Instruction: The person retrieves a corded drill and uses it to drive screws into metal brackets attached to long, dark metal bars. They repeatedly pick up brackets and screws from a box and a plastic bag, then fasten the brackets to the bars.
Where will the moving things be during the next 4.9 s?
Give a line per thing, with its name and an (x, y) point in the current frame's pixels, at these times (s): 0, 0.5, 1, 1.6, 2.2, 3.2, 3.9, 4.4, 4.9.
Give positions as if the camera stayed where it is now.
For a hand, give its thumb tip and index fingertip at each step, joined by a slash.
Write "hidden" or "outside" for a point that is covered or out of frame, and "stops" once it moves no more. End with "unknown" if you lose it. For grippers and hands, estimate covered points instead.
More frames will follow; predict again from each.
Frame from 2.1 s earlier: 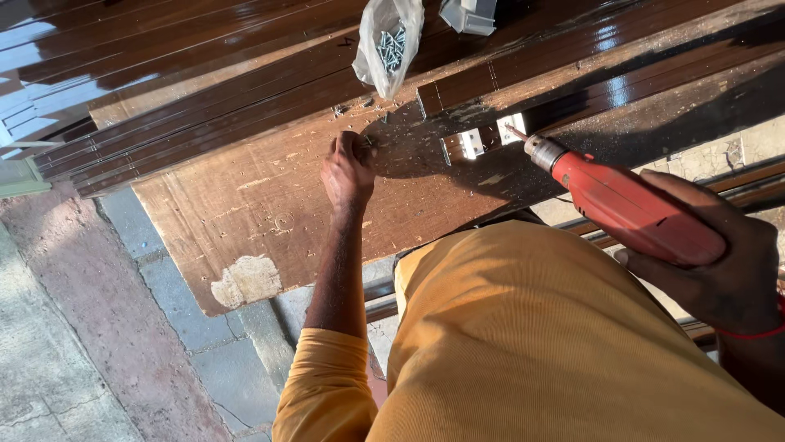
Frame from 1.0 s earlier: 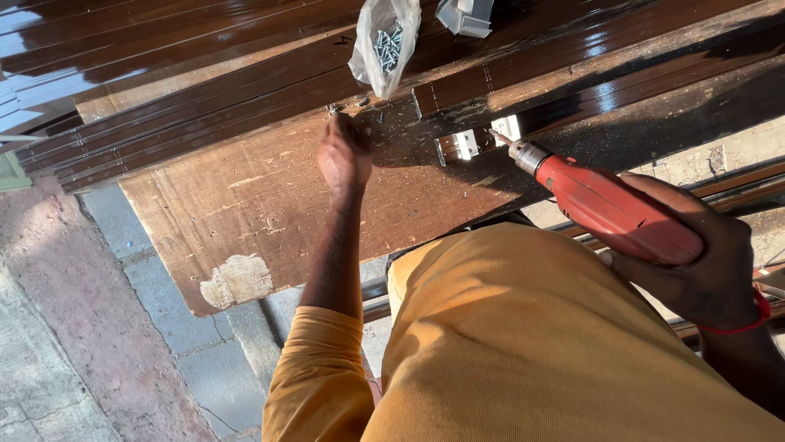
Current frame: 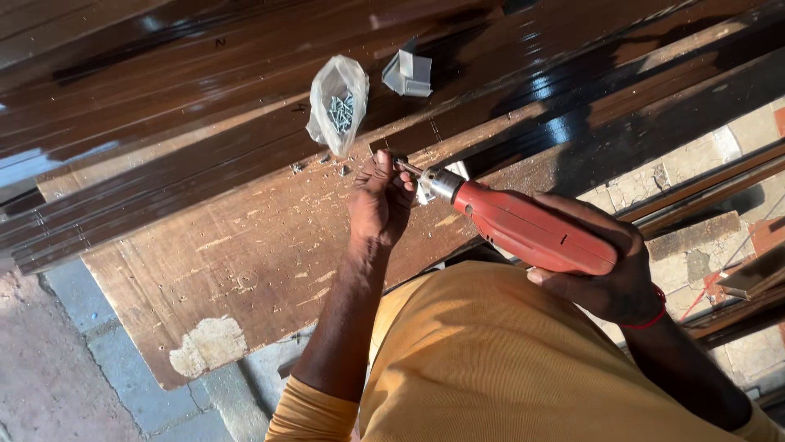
red corded drill: (530, 228) (549, 231) (564, 223) (538, 230) (531, 226) (517, 225) (506, 209) (548, 217) (555, 242)
small silver screw: (395, 160) (404, 178) (430, 179) (469, 181) (463, 182) stops
left hand: (382, 157)/(395, 157) (400, 169)/(400, 171) (432, 173)/(420, 153) (452, 199)/(432, 171) (454, 207)/(435, 175) (444, 224)/(441, 187) (445, 216)/(431, 190) (364, 179)/(350, 171) (337, 173)/(331, 170)
right hand: (538, 281)/(547, 200) (565, 285)/(563, 203) (567, 270)/(578, 195) (549, 271)/(546, 202) (547, 262)/(535, 196) (530, 260)/(504, 191) (517, 248)/(505, 176) (559, 262)/(561, 184) (559, 286)/(568, 213)

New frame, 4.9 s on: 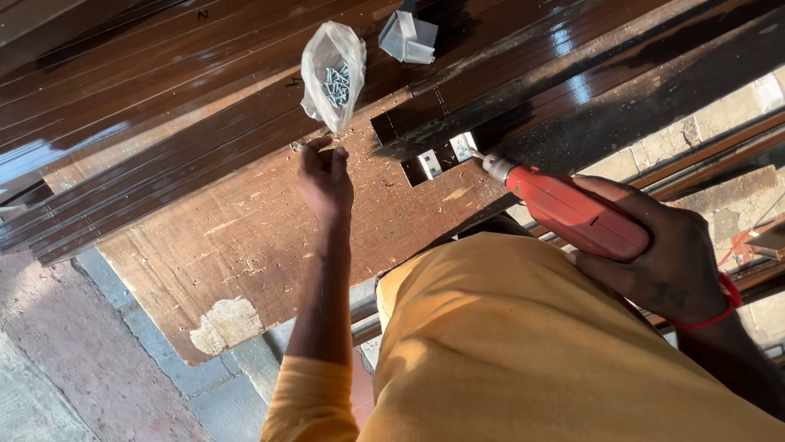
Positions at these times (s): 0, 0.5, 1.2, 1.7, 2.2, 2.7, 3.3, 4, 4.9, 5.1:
red corded drill: (570, 212) (541, 215) (544, 205) (519, 215) (499, 220) (496, 223) (497, 219) (501, 208) (561, 191) (553, 206)
small silver screw: hidden (405, 157) (438, 157) (438, 173) (435, 173) (431, 171) (431, 169) (434, 169) (440, 183) (440, 183)
left hand: (340, 147)/(333, 144) (388, 155)/(407, 156) (434, 194)/(401, 152) (427, 193)/(406, 162) (430, 196)/(410, 163) (433, 203)/(418, 166) (430, 211)/(419, 169) (435, 211)/(421, 174) (437, 197)/(417, 169) (436, 201)/(414, 166)
right hand: (574, 259)/(585, 181) (554, 263)/(552, 182) (556, 249)/(553, 176) (539, 257)/(528, 187) (528, 257)/(494, 187) (517, 246)/(476, 187) (522, 250)/(470, 185) (534, 241)/(474, 178) (567, 238)/(551, 162) (556, 248)/(556, 175)

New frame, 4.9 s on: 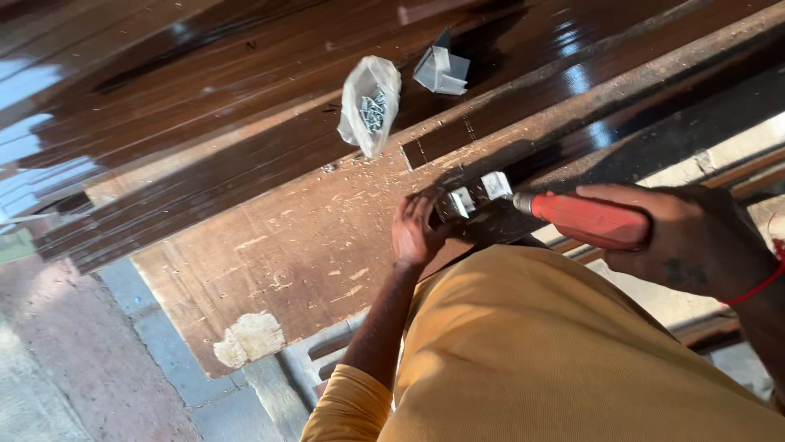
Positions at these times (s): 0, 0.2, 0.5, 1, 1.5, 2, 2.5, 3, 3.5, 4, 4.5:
red corded drill: (586, 220) (576, 233) (571, 223) (566, 220) (570, 221) (565, 220) (562, 220) (557, 216) (557, 218) (680, 173) (576, 155)
silver angle bracket: hidden hidden hidden hidden (415, 156) (431, 146) stops
small silver screw: hidden hidden hidden hidden hidden hidden hidden hidden hidden (393, 87) (414, 69)
left hand: (456, 219)/(438, 191) (456, 223)/(436, 189) (429, 205)/(429, 172) (451, 53)/(439, 40) (403, 151)/(397, 148) (413, 131)/(401, 133) (368, 121)/(371, 101) (371, 90)/(366, 87) (367, 75)/(365, 72) (377, 86)/(383, 89) (393, 91)/(405, 76)
right hand: (593, 266)/(577, 192) (579, 274)/(578, 203) (570, 261)/(573, 200) (569, 255)/(566, 200) (570, 253)/(570, 198) (568, 259)/(571, 198) (567, 257)/(563, 199) (564, 249)/(556, 200) (560, 252)/(559, 200) (668, 226)/(644, 134) (584, 201)/(596, 115)

